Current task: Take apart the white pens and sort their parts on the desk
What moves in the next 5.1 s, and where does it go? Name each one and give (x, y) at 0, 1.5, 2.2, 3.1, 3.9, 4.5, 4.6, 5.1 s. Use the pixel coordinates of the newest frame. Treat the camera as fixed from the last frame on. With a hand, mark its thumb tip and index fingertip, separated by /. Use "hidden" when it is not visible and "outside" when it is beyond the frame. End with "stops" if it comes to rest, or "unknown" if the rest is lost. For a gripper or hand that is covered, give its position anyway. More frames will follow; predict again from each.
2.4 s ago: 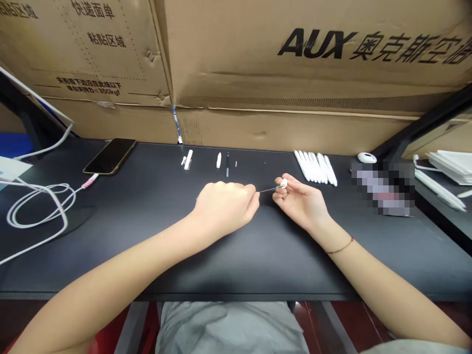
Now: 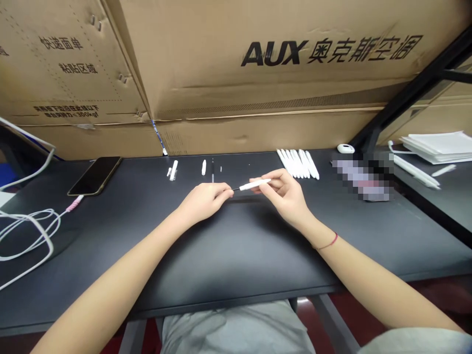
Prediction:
white tapered pen grip section: (254, 184) (250, 190) (260, 187) (232, 170) (210, 168) (209, 163) stops
white pen barrel: hidden hidden hidden (190, 202) (183, 192) (178, 185) (177, 186) (181, 173)
thin black ink refill: (236, 190) (232, 197) (226, 198) (213, 199) (208, 164) (208, 175) (208, 177) (203, 176)
left hand: (232, 192)/(231, 202) (225, 200)/(220, 211) (212, 203)/(206, 213) (198, 202)/(195, 213) (200, 184)/(204, 188) (187, 183)/(192, 182) (185, 182)/(191, 181) (168, 172)/(173, 171)
right hand: (260, 186)/(263, 183) (257, 189)/(260, 187) (264, 188)/(260, 183) (226, 172)/(228, 179) (198, 164)/(204, 172) (205, 165)/(207, 162) (205, 165)/(208, 162) (203, 156)/(203, 151)

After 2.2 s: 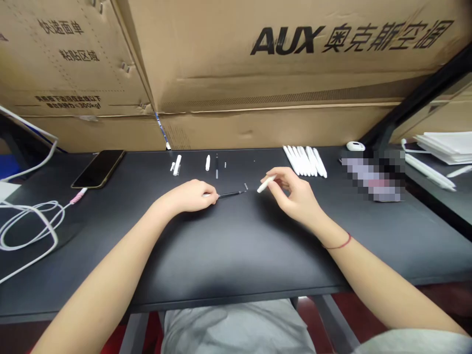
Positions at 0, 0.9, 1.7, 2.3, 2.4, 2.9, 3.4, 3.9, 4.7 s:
white tapered pen grip section: (265, 184) (236, 166) (215, 163) (213, 158) (213, 158) (212, 160) (199, 162) stops
white pen barrel: hidden (193, 198) (187, 188) (182, 181) (181, 181) (185, 168) (189, 156) (197, 161) (214, 170)
thin black ink refill: (230, 195) (216, 195) (212, 159) (212, 171) (211, 172) (206, 171) stops
left hand: (216, 199)/(209, 209) (201, 198)/(198, 209) (203, 180)/(207, 184) (190, 178)/(195, 177) (188, 178)/(194, 176) (171, 167)/(175, 166) (197, 154)/(199, 157) (197, 163)/(197, 168) (202, 155)/(207, 157)
right hand: (269, 185)/(266, 179) (230, 168)/(231, 175) (202, 158)/(207, 167) (208, 160)/(211, 157) (208, 160)/(212, 157) (206, 151)/(206, 145) (195, 148)/(199, 144) (228, 157)/(230, 155) (219, 173)/(220, 172)

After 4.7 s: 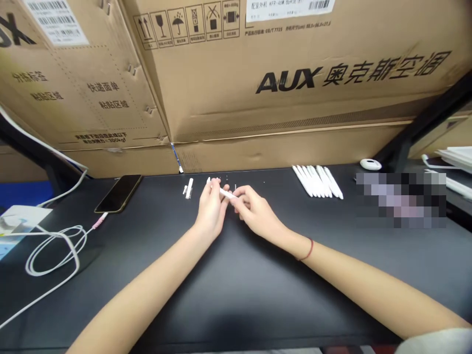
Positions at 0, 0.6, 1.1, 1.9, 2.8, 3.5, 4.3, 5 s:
white pen barrel: (227, 195) (241, 196) (240, 195) (196, 195) (192, 188) stops
small metal spring: (229, 205) (229, 205) (229, 205) (229, 205) (229, 205) (229, 205) (231, 205) (232, 193)
small white pen clicker: hidden (230, 215) (228, 216) hidden hidden hidden (175, 188) (175, 188)
left hand: (216, 181)/(221, 183) (226, 203)/(231, 206) (231, 204)/(233, 202) (178, 185)/(185, 181) (184, 189)/(190, 183) (180, 185)/(188, 179) (214, 199)/(222, 199) (213, 204)/(222, 205)
right hand: (232, 199)/(233, 198) (254, 188)/(242, 187) (252, 192)/(244, 190) (195, 210)/(196, 212) (192, 199)/(194, 201) (253, 194)/(249, 195) (238, 206)/(240, 207) (235, 194)/(237, 200)

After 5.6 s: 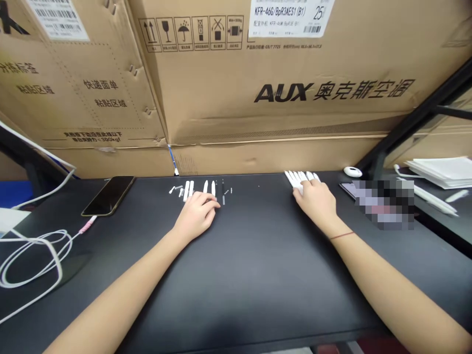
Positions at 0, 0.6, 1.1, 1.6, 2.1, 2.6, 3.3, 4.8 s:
white tapered pen grip section: hidden (263, 198) (256, 214) (260, 211) (260, 202) (230, 191) (234, 180) (216, 193)
white pen barrel: hidden (239, 192) (238, 218) (238, 215) (240, 213) (225, 218) (222, 222) hidden
thin black ink refill: hidden hidden hidden hidden hidden hidden (226, 201) (204, 193)
left hand: (212, 206)/(219, 209) (226, 208)/(227, 191) (234, 222)/(225, 228) (230, 218)/(229, 220) (232, 218)/(241, 220) (228, 210)/(232, 207) (229, 206)/(230, 211) (213, 199)/(217, 204)
right hand: (297, 188)/(300, 188) (268, 199)/(267, 202) (261, 213)/(256, 219) (261, 212)/(262, 212) (255, 206)/(258, 198) (226, 194)/(226, 185) (235, 180)/(237, 163) (217, 204)/(213, 177)

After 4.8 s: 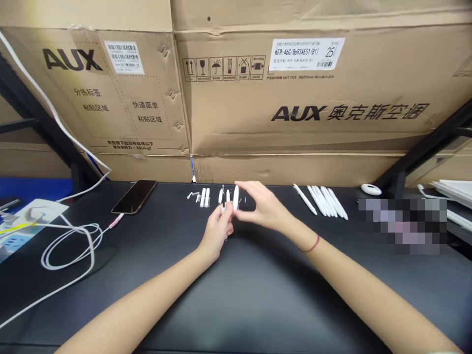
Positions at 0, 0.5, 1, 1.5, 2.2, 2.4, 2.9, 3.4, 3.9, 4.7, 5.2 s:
white pen barrel: hidden hidden hidden hidden hidden hidden hidden hidden (230, 208) (241, 216) (245, 215)
thin black ink refill: (223, 197) (206, 194) (209, 194) (217, 194) (218, 196) (221, 194) (239, 190) (232, 201) stops
small metal spring: hidden (203, 188) (206, 187) (233, 167) (240, 200) hidden hidden hidden hidden (242, 200) (242, 200)
left hand: (233, 203)/(234, 208) (214, 198)/(219, 205) (217, 199)/(221, 206) (225, 200)/(228, 207) (225, 201)/(229, 207) (227, 201)/(231, 208) (227, 204)/(227, 202) (221, 202)/(225, 205) (220, 199)/(220, 205) (239, 216)/(241, 219) (241, 214)/(248, 215)
right hand: (236, 208)/(232, 183) (220, 205)/(222, 189) (219, 196)/(220, 184) (232, 170)/(233, 175) (244, 197)/(245, 207) (235, 194)/(234, 201) (236, 182)/(237, 177) (236, 188)/(236, 184) (241, 214)/(233, 212) (248, 207)/(240, 198) (252, 204)/(246, 203)

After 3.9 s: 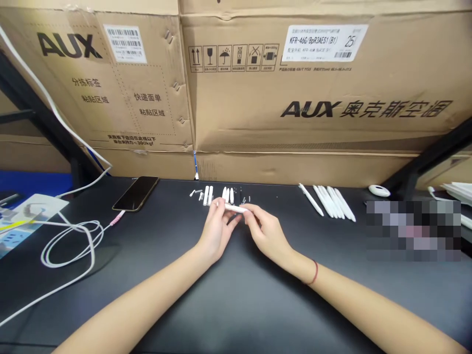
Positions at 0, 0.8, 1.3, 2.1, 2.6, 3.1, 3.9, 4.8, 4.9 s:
white pen barrel: (235, 208) (246, 217) (250, 215) (252, 212) (260, 207) (250, 218) (250, 220) (235, 191) (231, 189)
small white pen clicker: hidden hidden hidden (240, 224) (214, 206) (195, 193) (197, 199) hidden hidden
left hand: (224, 199)/(225, 205) (244, 217)/(246, 219) (246, 214)/(254, 216) (245, 216)/(248, 220) (225, 201)/(227, 207) (198, 196)/(199, 197) (194, 194)/(194, 195) (206, 199)/(205, 185) (208, 200)/(208, 186)
right hand: (246, 215)/(238, 212) (255, 207)/(245, 197) (258, 204)/(251, 203) (265, 199)/(255, 195) (272, 196)/(266, 196) (259, 205)/(256, 209) (257, 207)/(257, 212) (245, 195)/(242, 196) (239, 198)/(236, 196)

